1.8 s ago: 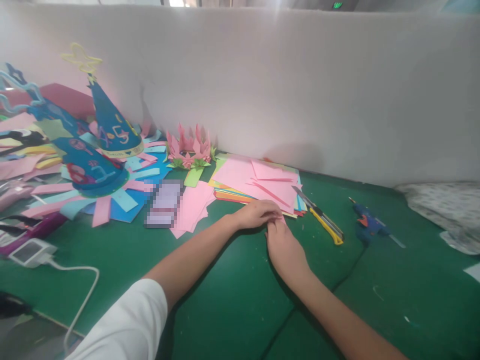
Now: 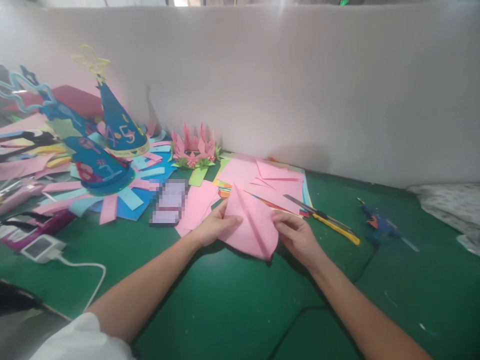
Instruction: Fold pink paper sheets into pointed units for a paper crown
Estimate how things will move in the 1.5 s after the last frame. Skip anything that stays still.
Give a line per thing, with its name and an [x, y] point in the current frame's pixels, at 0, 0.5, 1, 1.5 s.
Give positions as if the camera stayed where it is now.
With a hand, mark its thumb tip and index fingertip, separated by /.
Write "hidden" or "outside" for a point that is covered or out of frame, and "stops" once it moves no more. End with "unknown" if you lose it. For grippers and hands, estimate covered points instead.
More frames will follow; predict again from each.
square pink paper sheet: [250, 224] [248, 234] [244, 231] [242, 222]
left hand: [243, 217]/[243, 197] [236, 227]/[241, 200] [237, 216]/[237, 206] [234, 209]/[232, 198]
right hand: [276, 223]/[274, 221] [274, 221]/[269, 219] [275, 223]/[262, 208] [253, 265]/[253, 216]

